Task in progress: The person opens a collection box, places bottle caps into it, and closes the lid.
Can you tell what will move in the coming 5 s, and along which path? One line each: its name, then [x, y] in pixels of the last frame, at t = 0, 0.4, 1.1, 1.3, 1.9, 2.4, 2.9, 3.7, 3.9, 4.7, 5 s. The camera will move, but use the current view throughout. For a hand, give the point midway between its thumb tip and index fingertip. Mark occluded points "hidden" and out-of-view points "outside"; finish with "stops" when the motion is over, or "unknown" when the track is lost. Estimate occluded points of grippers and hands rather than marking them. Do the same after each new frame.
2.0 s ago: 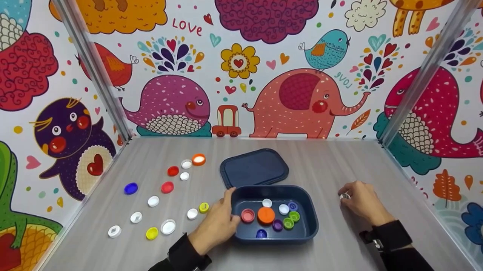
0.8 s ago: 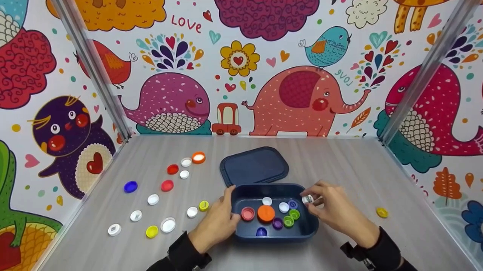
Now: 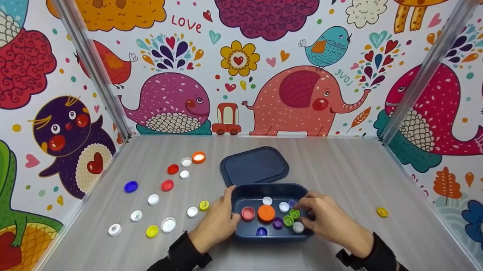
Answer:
dark yellow bottle cap: [382, 212] [382, 212] [382, 212] [382, 212] [380, 211] [376, 209] [360, 204] [303, 191] [293, 191] [276, 200] [276, 201]
right hand: [297, 220] [298, 218] [305, 209] [316, 204] [371, 211] [370, 217] [353, 209] [297, 197] [288, 196] [273, 202] [276, 201]

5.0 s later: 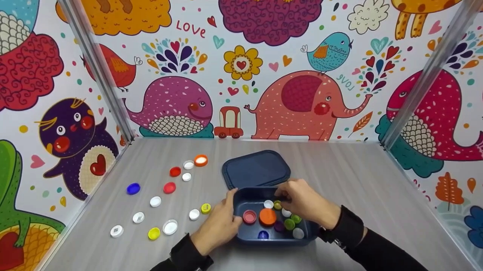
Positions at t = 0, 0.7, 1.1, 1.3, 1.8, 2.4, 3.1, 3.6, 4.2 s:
orange cap with white liner: [201, 160] [201, 160] [201, 160] [201, 160] [201, 160] [201, 160] [207, 162] [211, 160] [230, 175]
left hand: [238, 206] [238, 206] [238, 206] [238, 205] [225, 177] [207, 159] [208, 166] [214, 163] [235, 181]
right hand: [278, 204] [300, 197] [308, 209] [308, 214] stops

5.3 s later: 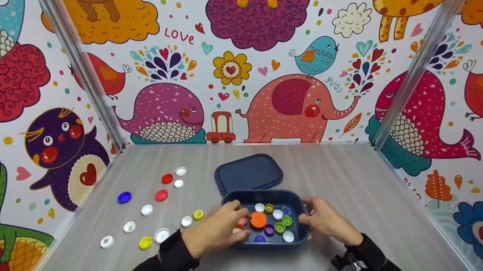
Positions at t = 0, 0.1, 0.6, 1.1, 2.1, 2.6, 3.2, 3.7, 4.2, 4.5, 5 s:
yellow printed bottle cap: [198, 215] [198, 215] [198, 215] [198, 215] [204, 211] [217, 202] [248, 225] [249, 234] stops
left hand: [250, 230] [248, 228] [229, 208] [207, 215] [209, 217] [223, 208] [255, 230] [249, 221] [229, 198] [209, 187] [177, 178]

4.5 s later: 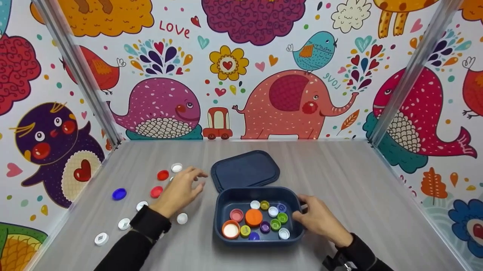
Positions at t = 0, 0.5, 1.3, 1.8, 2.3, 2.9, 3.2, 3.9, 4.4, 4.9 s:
dark red bottle cap: [162, 175] [163, 175] [164, 174] [172, 173] [203, 180] [233, 203] [231, 207] stops
left hand: [205, 184] [173, 175] [166, 177] [177, 176] [208, 184] [237, 209] [238, 211] [231, 190] [202, 170] [181, 169]

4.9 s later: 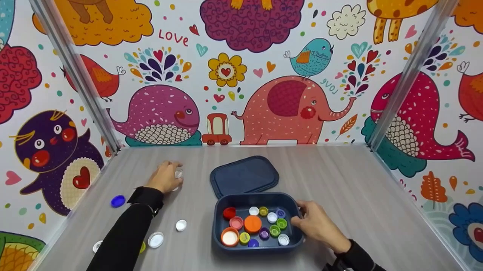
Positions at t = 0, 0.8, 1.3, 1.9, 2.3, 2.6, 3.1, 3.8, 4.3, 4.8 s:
translucent white bottle cap: [178, 174] [179, 176] [188, 176] [221, 193] [241, 213] [257, 229] [266, 242] stops
left hand: [181, 176] [181, 180] [192, 180] [227, 199] [245, 219] [261, 235] [265, 235] [223, 200] [171, 188] [139, 195]

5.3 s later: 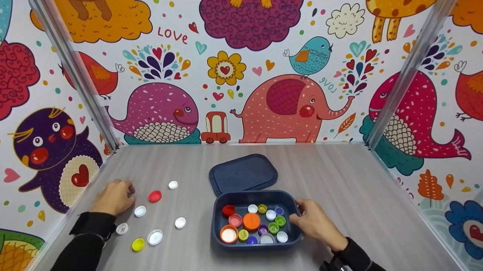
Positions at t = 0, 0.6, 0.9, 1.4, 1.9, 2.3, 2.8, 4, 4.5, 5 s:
blue bottle cap: hidden [130, 194] [143, 189] [187, 191] [225, 215] [224, 220] stops
left hand: [132, 200] [132, 199] [148, 194] [194, 197] [231, 221] [233, 223] [227, 211] [181, 190] [178, 193] [184, 193]

